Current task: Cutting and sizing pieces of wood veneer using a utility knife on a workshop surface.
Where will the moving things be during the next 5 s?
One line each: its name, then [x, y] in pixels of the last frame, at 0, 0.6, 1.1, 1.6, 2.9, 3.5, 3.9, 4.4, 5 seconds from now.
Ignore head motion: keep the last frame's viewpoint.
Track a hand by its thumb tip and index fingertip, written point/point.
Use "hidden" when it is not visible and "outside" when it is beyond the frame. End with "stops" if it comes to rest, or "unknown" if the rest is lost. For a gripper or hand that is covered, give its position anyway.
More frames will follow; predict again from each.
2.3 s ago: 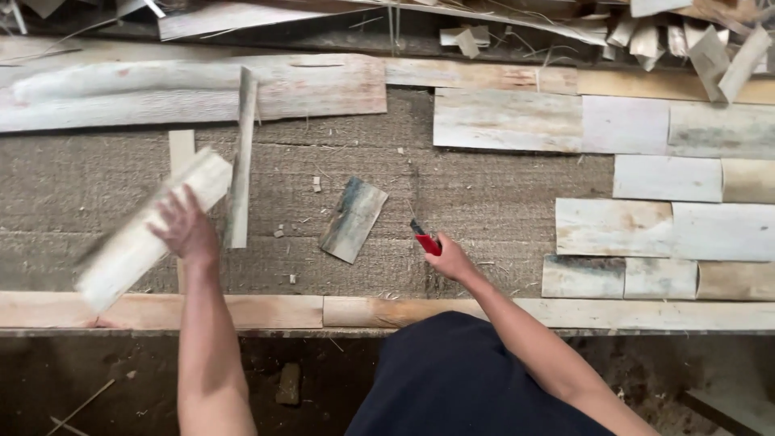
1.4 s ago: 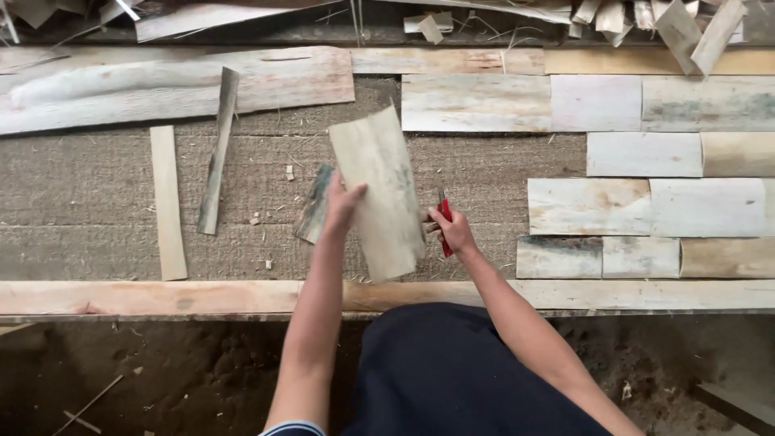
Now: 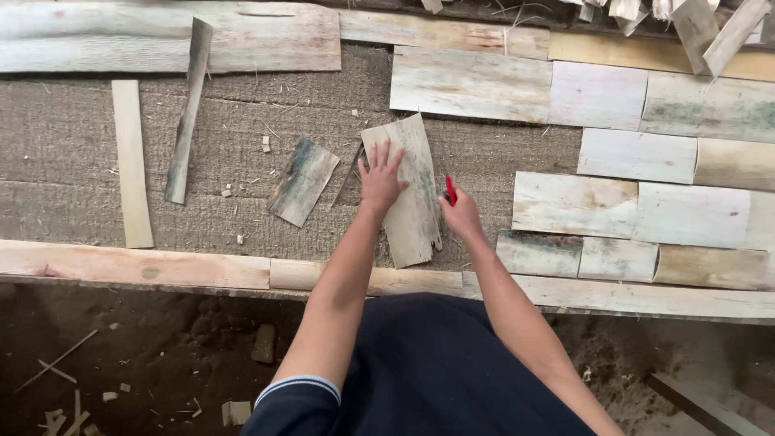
red utility knife: [451, 191] [412, 136] [408, 132] [409, 137] [422, 190] [435, 230] [444, 264] [455, 227] [451, 251]
ragged gray-streaked veneer offcut: hidden hidden hidden hidden hidden hidden [427, 179] [416, 141] [379, 184]
left hand: [409, 186]/[404, 151] [405, 185]/[398, 146] [406, 185]/[399, 147] [405, 186]/[399, 146] [406, 183]/[397, 146] [407, 184]/[399, 147] [407, 183]/[399, 147] [409, 228]/[405, 206] [397, 200]/[385, 198]
right hand: [434, 202]/[440, 201] [404, 151]/[417, 152] [399, 147]/[412, 149] [399, 155]/[411, 155] [419, 204]/[428, 203] [430, 246]/[438, 244] [441, 278]/[447, 276] [442, 245]/[457, 249] [453, 268]/[457, 271]

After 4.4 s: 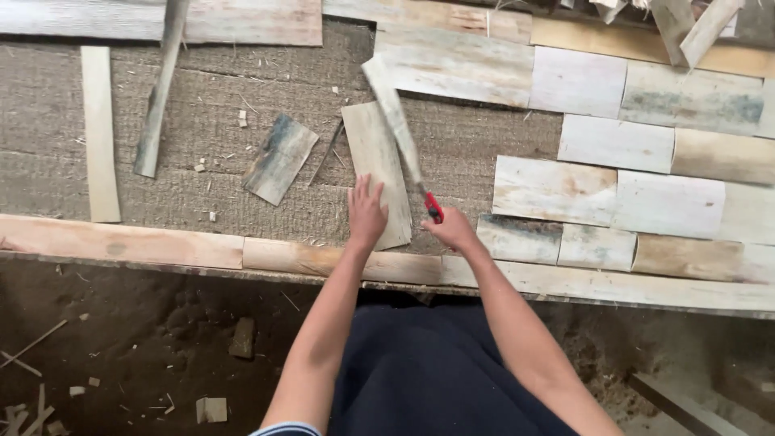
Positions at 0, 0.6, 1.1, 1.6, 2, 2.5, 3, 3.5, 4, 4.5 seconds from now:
red utility knife: [432, 207] [428, 232] [432, 201] [416, 199] [416, 198] [414, 183] [456, 159] [422, 152] [419, 149] [417, 148]
wide pale veneer sheet with gray streaks: [377, 176] [376, 176] [376, 176] [374, 176] [373, 171] [356, 192] [375, 168] stops
ragged gray-streaked veneer offcut: [395, 119] [358, 165] [204, 106] [181, 126] stops
thin dark veneer sliver: [326, 153] [326, 153] [326, 153] [334, 139] [276, 123] [265, 132] stops
left hand: [386, 208]/[382, 185] [376, 180]/[363, 179] [251, 132]/[221, 120] [325, 161]/[321, 152] [271, 154]/[273, 150] [353, 172]/[358, 146] [372, 157]/[370, 142] [400, 181]/[403, 142] stops
right hand: [418, 224]/[434, 229] [429, 249]/[434, 252] [413, 221]/[421, 220] [391, 222]/[413, 218] [397, 211]/[410, 215] [399, 209]/[409, 204] [443, 166]/[447, 170] [410, 159]/[422, 164] [408, 159]/[419, 162] [404, 160]/[415, 163]

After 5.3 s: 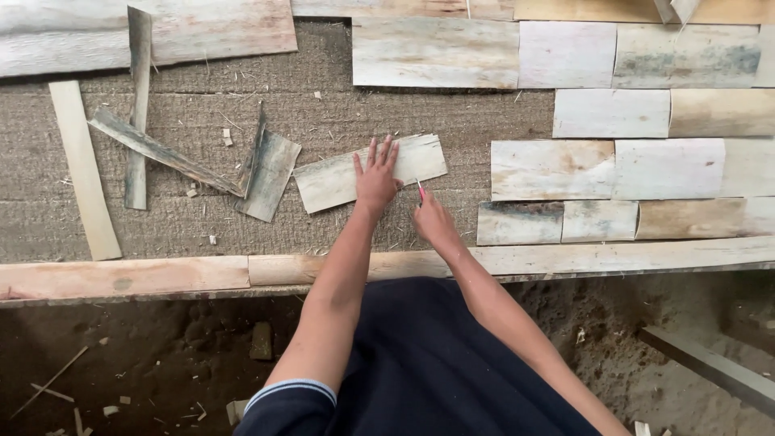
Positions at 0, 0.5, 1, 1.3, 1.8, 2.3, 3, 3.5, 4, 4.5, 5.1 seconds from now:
red utility knife: [423, 194] [429, 207] [429, 209] [425, 210] [424, 210] [427, 214] [443, 214] [427, 200] [434, 203] stops
straight narrow cream veneer strip: [84, 171] [84, 171] [84, 171] [85, 167] [55, 162] [297, 130] [367, 155] [382, 155] [399, 170] stops
left hand: [401, 186]/[396, 145] [310, 155]/[294, 138] [143, 199]/[120, 186] [114, 223]/[76, 223] [99, 222]/[66, 220] [311, 196]/[302, 187] [384, 205]/[371, 199] [413, 213]/[387, 188] [411, 198]/[396, 168] [416, 196]/[407, 156] [419, 195]/[409, 155]
right hand: [416, 207]/[423, 206] [416, 216]/[425, 217] [417, 207]/[422, 214] [412, 208]/[418, 217] [412, 209]/[418, 217] [414, 207]/[419, 216] [429, 225]/[439, 226] [405, 209]/[412, 208] [421, 216]/[423, 207] stops

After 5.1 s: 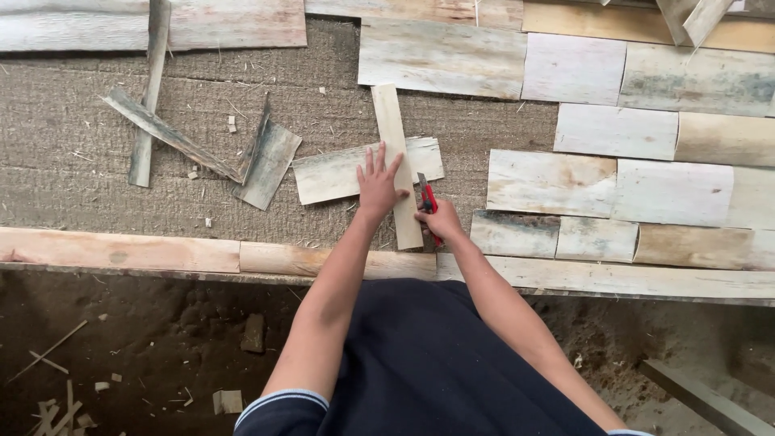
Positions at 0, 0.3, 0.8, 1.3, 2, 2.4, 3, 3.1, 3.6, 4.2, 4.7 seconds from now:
red utility knife: [430, 202] [431, 201] [432, 200] [427, 175] [411, 152] [414, 180] [422, 172] [417, 161] [409, 153] [416, 195] [420, 203]
left hand: [409, 196]/[402, 155] [408, 195]/[402, 155] [409, 194]/[402, 155] [411, 195]/[404, 153] [402, 188]/[402, 155] [405, 193]/[400, 155] [408, 197]/[401, 155] [408, 196]/[400, 155] [402, 190]/[401, 157] [407, 196]/[400, 156] [406, 175]/[388, 148]
right hand: [414, 214]/[418, 207] [415, 213]/[420, 207] [418, 213]/[421, 208] [415, 186]/[424, 192] [400, 168]/[411, 171] [406, 196]/[418, 197] [415, 180]/[426, 186] [409, 170]/[421, 176] [400, 162]/[413, 168] [410, 203]/[419, 211] [410, 211]/[411, 215]

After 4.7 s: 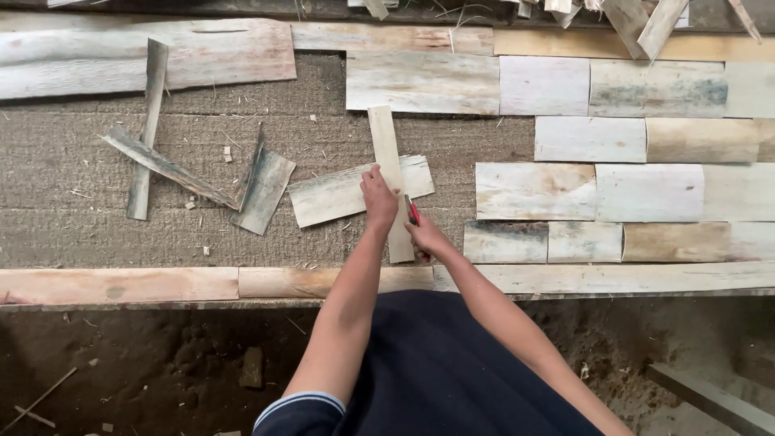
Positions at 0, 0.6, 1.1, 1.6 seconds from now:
red utility knife: [414, 216] [419, 226] [416, 224] [397, 234]
wide pale veneer sheet with gray streaks: [361, 190] [361, 190] [361, 188] [370, 155]
straight narrow cream veneer strip: [391, 184] [318, 149] [278, 157] [278, 157]
left hand: [398, 191]/[379, 166] [313, 158]/[310, 145] [367, 195]/[356, 161] [362, 144]/[359, 137]

